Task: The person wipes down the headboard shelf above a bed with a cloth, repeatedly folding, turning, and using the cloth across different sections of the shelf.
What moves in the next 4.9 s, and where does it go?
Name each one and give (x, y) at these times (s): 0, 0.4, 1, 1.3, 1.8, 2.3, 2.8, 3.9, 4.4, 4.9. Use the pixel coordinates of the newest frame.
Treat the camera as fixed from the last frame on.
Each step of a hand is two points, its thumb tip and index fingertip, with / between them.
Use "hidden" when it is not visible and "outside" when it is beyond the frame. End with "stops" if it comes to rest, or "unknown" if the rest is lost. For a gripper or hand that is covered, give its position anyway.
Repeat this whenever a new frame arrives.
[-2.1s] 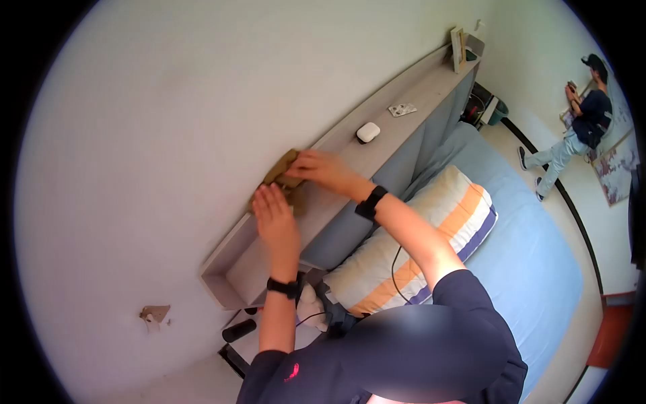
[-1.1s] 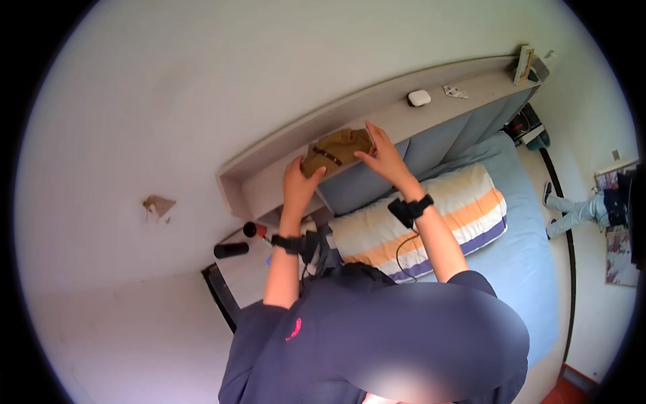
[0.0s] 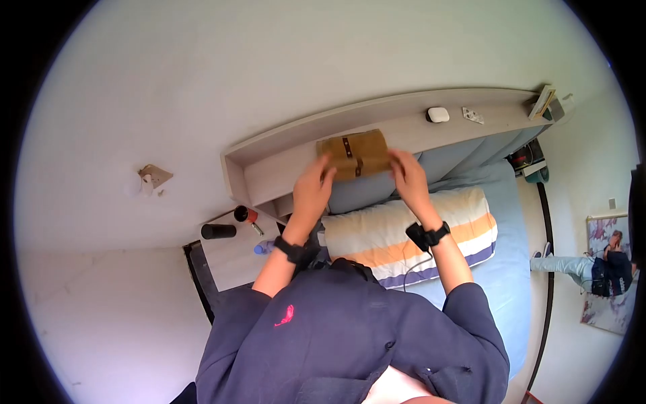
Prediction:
brown cleaning cloth: (354, 155) (349, 140) (332, 146) (274, 169) (277, 171) (282, 169) (331, 171) (314, 194) (307, 204) (319, 229)
left hand: (331, 173)/(329, 159) (353, 153)/(348, 136) (335, 159)/(331, 141) (273, 191)/(269, 170) (238, 226)/(240, 213) (246, 198)/(232, 171) (246, 195)/(233, 169) (247, 194)/(232, 169) (249, 196)/(233, 172) (271, 242)/(269, 217)
right hand: (391, 170)/(384, 159) (354, 146)/(362, 129) (341, 147)/(352, 132) (283, 166)/(296, 150) (253, 183)/(247, 171) (252, 165)/(254, 163) (326, 154)/(331, 156) (300, 169)/(295, 159) (296, 203)/(302, 187) (313, 246)/(325, 226)

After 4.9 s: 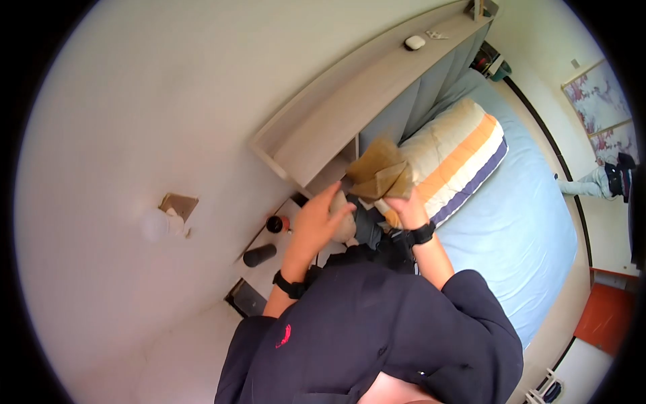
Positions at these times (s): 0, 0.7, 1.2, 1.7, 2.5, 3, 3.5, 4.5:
brown cleaning cloth: (380, 173) (399, 163) (422, 172) (381, 96) (361, 98) (364, 99) (367, 101) (389, 65)
left hand: (344, 206)/(328, 184) (377, 165)/(373, 147) (410, 176)/(409, 166) (344, 105)/(332, 92) (371, 125)/(347, 93) (369, 130)/(350, 106) (360, 124)/(352, 110) (390, 86)/(389, 67)
right hand: (384, 191)/(382, 169) (415, 165)/(419, 162) (434, 176)/(430, 148) (422, 85)/(413, 77) (379, 104)/(365, 79) (387, 102)/(387, 93) (383, 96)/(377, 88) (404, 70)/(394, 60)

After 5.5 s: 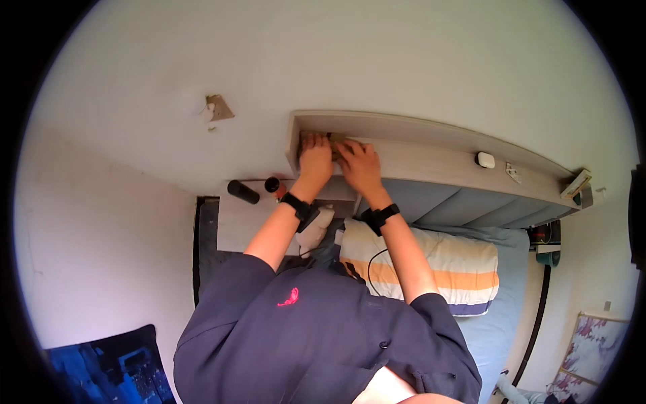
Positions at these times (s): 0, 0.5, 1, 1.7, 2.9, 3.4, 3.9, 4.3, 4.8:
brown cleaning cloth: (334, 147) (321, 179) (292, 194) (295, 196) (303, 141) (297, 145) (285, 157) (301, 127) (328, 124)
left hand: (323, 156)/(322, 137) (298, 191)/(309, 179) (264, 187)/(272, 179) (273, 164)/(277, 180) (279, 145)/(287, 122) (280, 162)/(283, 144) (275, 163)/(279, 150) (288, 136)/(291, 118) (330, 149)/(324, 120)
right hand: (342, 160)/(337, 145) (329, 201)/(333, 185) (303, 188)/(306, 182) (321, 201)/(336, 190) (281, 144)/(299, 127) (281, 156)/(279, 144) (296, 162)/(289, 146) (296, 124)/(292, 112) (333, 129)/(330, 115)

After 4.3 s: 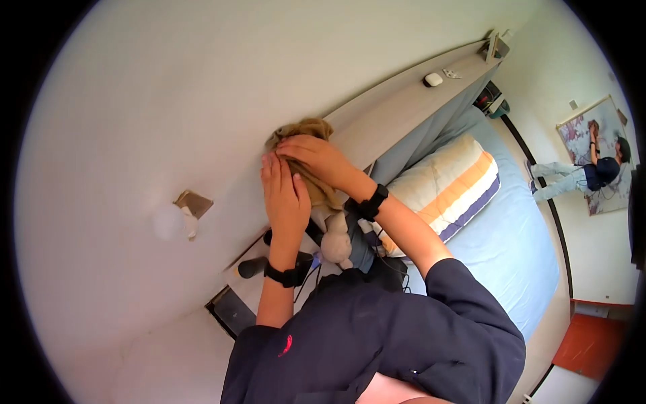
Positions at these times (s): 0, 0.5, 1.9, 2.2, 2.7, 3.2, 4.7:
brown cleaning cloth: (302, 157) (321, 136) (397, 93) (391, 110) (385, 113) (385, 115) (410, 187)
left hand: (297, 175)/(283, 156) (337, 158)/(314, 135) (381, 95)/(384, 89) (365, 127)/(367, 119) (378, 146)/(370, 127) (378, 150)/(373, 132) (406, 183)/(391, 170)
right hand: (293, 157)/(281, 148) (329, 137)/(318, 126) (391, 98)/(389, 82) (382, 122)/(375, 107) (371, 128)/(365, 120) (373, 132)/(367, 126) (420, 161)/(411, 166)

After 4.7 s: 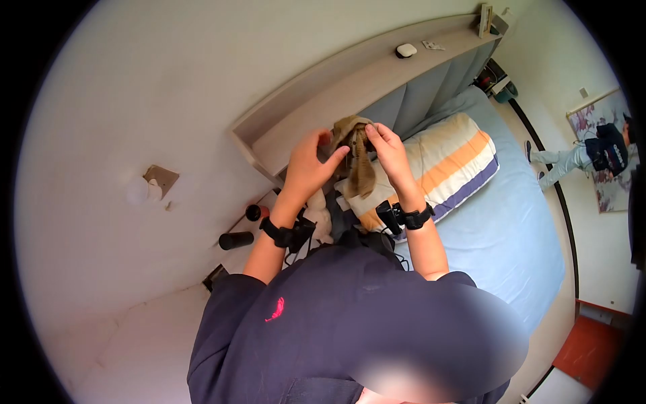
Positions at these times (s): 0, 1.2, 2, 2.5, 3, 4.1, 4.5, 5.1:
brown cleaning cloth: (354, 154) (376, 138) (378, 149) (386, 178) (384, 155) (373, 167) (370, 162) (323, 104)
left hand: (345, 149)/(332, 137) (316, 97)/(331, 102) (373, 136)/(381, 135) (389, 165)/(400, 157) (350, 140)/(352, 132) (365, 170)/(367, 161) (344, 165)/(330, 152) (340, 126)/(319, 113)
right hand: (364, 126)/(358, 133) (433, 124)/(429, 125) (370, 175)/(369, 160) (412, 158)/(413, 139) (422, 145)/(428, 135) (395, 172)/(391, 154) (402, 151)/(399, 144) (337, 119)/(332, 100)

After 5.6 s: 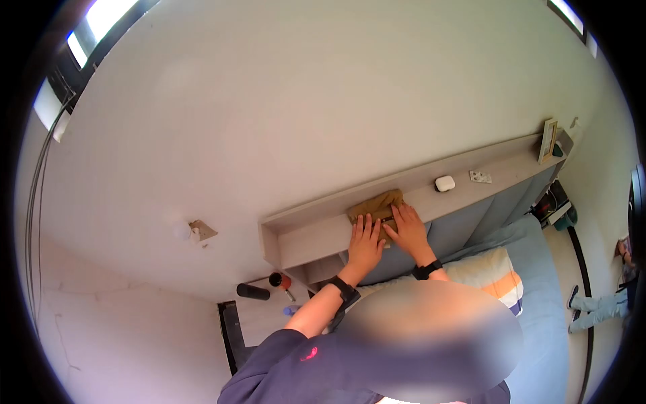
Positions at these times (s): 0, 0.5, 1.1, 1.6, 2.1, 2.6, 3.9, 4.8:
brown cleaning cloth: (376, 211) (374, 228) (345, 289) (265, 261) (263, 233) (298, 267) (341, 291) (358, 240)
left hand: (382, 240)/(376, 220) (369, 253)/(356, 232) (328, 290)/(328, 278) (240, 250)/(238, 238) (257, 238)/(263, 229) (282, 273)/(279, 261) (316, 272)/(331, 262) (307, 272)/(316, 265)
right hand: (385, 224)/(392, 205) (385, 241)/(384, 231) (362, 291)/(360, 279) (281, 247)/(282, 228) (259, 249)/(272, 233) (303, 277)/(317, 264) (355, 302)/(364, 290) (421, 253)/(409, 238)

